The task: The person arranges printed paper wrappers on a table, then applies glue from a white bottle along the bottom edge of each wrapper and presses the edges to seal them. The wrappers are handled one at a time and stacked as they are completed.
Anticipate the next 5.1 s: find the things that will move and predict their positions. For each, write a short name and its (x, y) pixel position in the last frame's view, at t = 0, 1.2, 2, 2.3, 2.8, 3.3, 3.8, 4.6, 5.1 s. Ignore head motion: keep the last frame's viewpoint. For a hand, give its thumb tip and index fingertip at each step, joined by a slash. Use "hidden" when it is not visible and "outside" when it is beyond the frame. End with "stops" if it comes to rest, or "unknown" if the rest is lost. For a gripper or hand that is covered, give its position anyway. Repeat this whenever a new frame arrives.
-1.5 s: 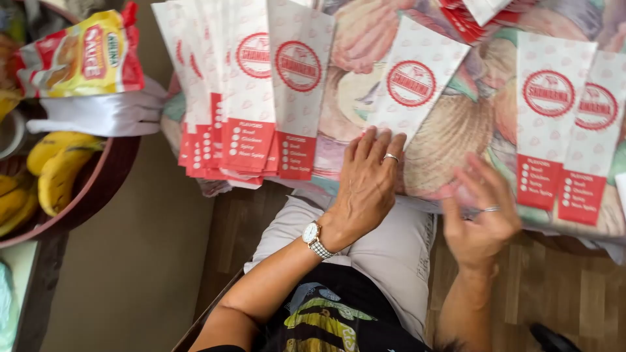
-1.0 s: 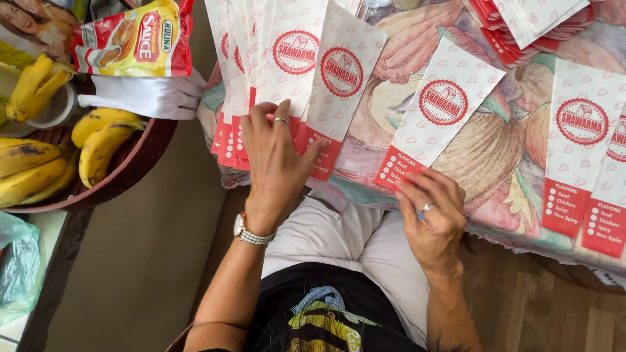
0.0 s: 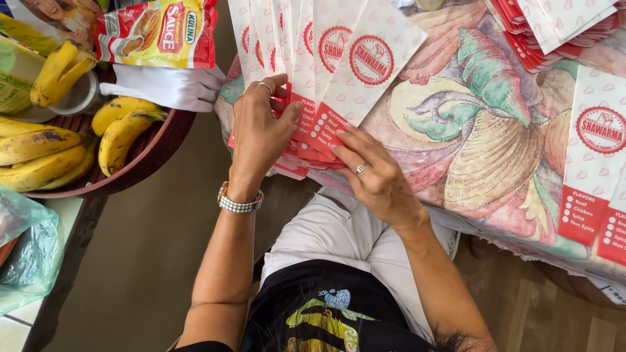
large stack of shawarma wrappers: (279, 78) (291, 79) (291, 79) (291, 79) (291, 79) (299, 80) (312, 78) (316, 83) (455, 99)
small bunch of shawarma wrappers: (360, 80) (414, 86) (390, 97) (467, 125) (488, 136) (492, 132) stops
red and white shawarma wrapper: hidden hidden hidden (379, 94) (379, 94) (367, 82) (345, 68) (330, 74) (468, 94)
left hand: (296, 105)/(283, 78) (341, 125)/(317, 89) (380, 117)/(352, 76) (457, 175)/(427, 113) (273, 62)/(237, 68) (307, 69)/(249, 54) (319, 73)/(268, 74) (328, 98)/(288, 64) (457, 139)/(421, 112)
right hand: (331, 167)/(331, 148) (449, 152)/(451, 139) (406, 180)/(405, 151) (478, 129)/(468, 112) (480, 148)/(568, 121) (341, 169)/(383, 117) (353, 109)/(380, 81) (332, 106)/(354, 85) (456, 145)/(518, 92)

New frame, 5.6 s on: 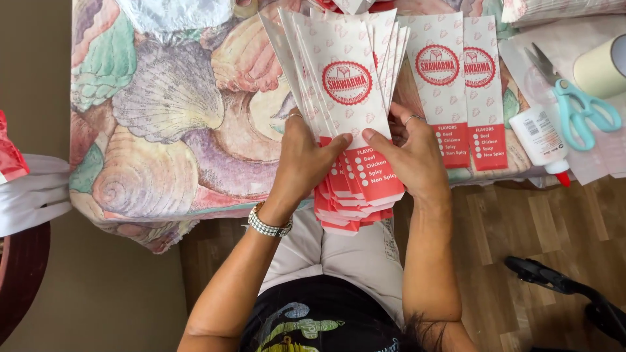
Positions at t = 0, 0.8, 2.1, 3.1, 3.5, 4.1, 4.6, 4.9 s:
large stack of shawarma wrappers: (346, 117) (348, 118) (125, 142) (153, 130) stops
red and white shawarma wrapper: (354, 110) (349, 116) (173, 128) (312, 96) (316, 104) (314, 103) (320, 103) (342, 100)
left hand: (352, 132)/(300, 108) (340, 151)/(294, 116) (165, 162)/(148, 123) (324, 196)/(320, 177) (322, 191)/(319, 186) (324, 182)/(321, 177) (319, 186)/(324, 172) (345, 181)/(357, 155)
right hand: (362, 135)/(380, 107) (345, 139)/(367, 106) (223, 180)/(210, 151) (323, 189)/(326, 174) (334, 190)/(336, 188) (331, 181)/(336, 178) (336, 179)/(339, 175) (424, 161)/(422, 150)

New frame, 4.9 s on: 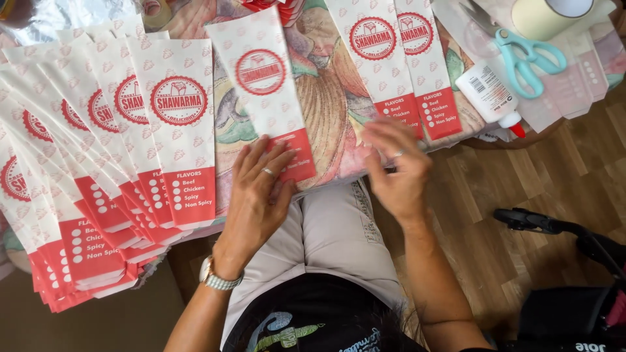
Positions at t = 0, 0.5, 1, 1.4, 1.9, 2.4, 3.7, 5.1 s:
red and white shawarma wrapper: (268, 98) (335, 74) stops
red and white shawarma wrapper: (183, 131) (183, 131) (183, 131) (183, 131) (254, 99) (252, 103) (256, 105) (293, 87)
left hand: (292, 182)/(296, 152) (359, 157)/(361, 124) (365, 159)/(359, 123) (237, 182)/(236, 138) (269, 160)/(272, 123) (262, 198)/(234, 180) (274, 184)/(270, 179) (315, 162)/(311, 137)
right hand: (367, 145)/(361, 134) (399, 139)/(400, 126) (397, 140)/(397, 128) (387, 140)/(388, 129) (288, 182)/(283, 168) (282, 196)/(281, 175) (292, 177)/(291, 174) (355, 154)/(358, 137)

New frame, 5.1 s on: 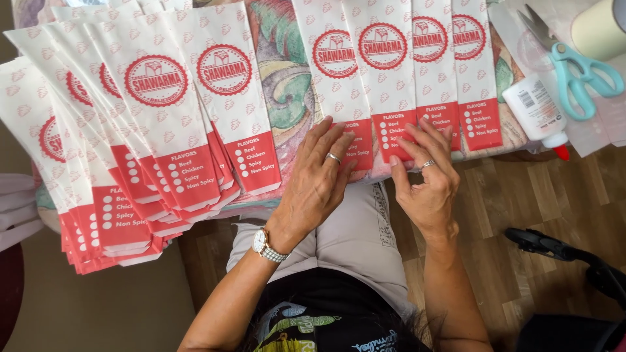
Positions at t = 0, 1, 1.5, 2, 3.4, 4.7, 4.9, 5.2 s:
large stack of shawarma wrappers: (108, 137) (108, 137) (108, 137) (108, 137) (108, 137) (91, 147) stops
red and white shawarma wrapper: (340, 80) (293, 88) stops
red and white shawarma wrapper: (233, 98) (264, 95) (289, 88) (291, 91) (293, 87) hidden hidden hidden
left hand: (351, 160)/(352, 133) (277, 166)/(286, 131) (309, 156)/(310, 138) (311, 192)/(305, 182) (304, 174)/(310, 146) (146, 163)/(119, 132) (144, 169)/(103, 135) (109, 162)/(83, 135)
right hand: (392, 156)/(398, 139) (341, 161)/(341, 145) (342, 162)/(343, 147) (315, 186)/(317, 175) (349, 162)/(350, 151) (308, 175)/(305, 164) (307, 173)/(303, 164) (310, 170)/(304, 163)

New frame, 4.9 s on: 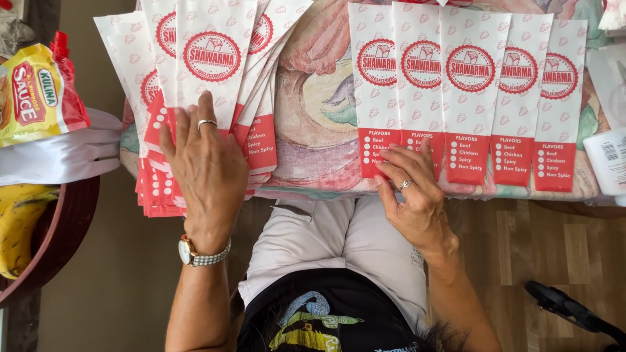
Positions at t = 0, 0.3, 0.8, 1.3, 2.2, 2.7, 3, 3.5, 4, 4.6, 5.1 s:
large stack of shawarma wrappers: (196, 106) (196, 106) (196, 106) (196, 106) (196, 106) (196, 106) (196, 106) (196, 106) (172, 98) (179, 95) (174, 101)
red and white shawarma wrapper: (209, 84) (210, 78) (348, 95) (344, 87) (339, 96) stops
red and white shawarma wrapper: hidden hidden (187, 68) (187, 68) (187, 68) (187, 68) (187, 68) (187, 68) (168, 78) (230, 73) (298, 81)
left hand: (228, 136)/(205, 96) (208, 122)/(196, 92) (341, 140)/(345, 121) (333, 140)/(342, 123) (333, 190)/(332, 185) (333, 179)/(330, 175) (326, 176)/(335, 172) (279, 127)/(243, 53) (232, 108)/(177, 58) (216, 101)/(197, 71) (309, 143)/(320, 112)
right hand: (376, 175)/(376, 165) (381, 173)/(378, 164) (378, 175)/(378, 163) (379, 176)/(380, 163) (345, 190)/(351, 184) (347, 178)/(353, 178) (351, 176)/(350, 176) (352, 179)/(342, 174) (349, 173)/(342, 166) (344, 173)/(344, 161) (343, 175)/(342, 158)

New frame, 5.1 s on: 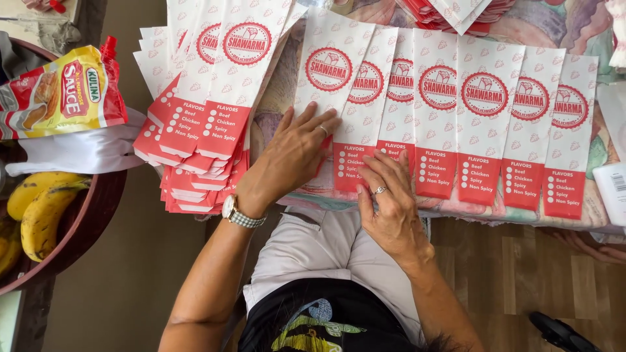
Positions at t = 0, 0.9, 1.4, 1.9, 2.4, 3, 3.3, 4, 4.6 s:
red and white shawarma wrapper: (322, 93) (315, 104) (307, 104) (303, 105) (304, 113) stops
red and white shawarma wrapper: (239, 72) (239, 72) (239, 72) (239, 72) (239, 72) (225, 69) (297, 95) (282, 94) (292, 110)
left hand: (327, 152)/(339, 124) (302, 192)/(303, 184) (301, 185)/(302, 183) (301, 181)/(301, 175) (250, 149)/(243, 128) (207, 127)/(204, 115) (300, 175)/(293, 150) (281, 171)/(278, 143) (265, 186)/(272, 176)
right hand: (357, 184)/(358, 168) (312, 195)/(319, 186) (316, 186)/(320, 185) (316, 182)/(319, 182) (316, 185)/(317, 182) (318, 186)/(317, 183) (316, 190)/(309, 184) (320, 188)/(314, 181) (280, 187)/(280, 179)

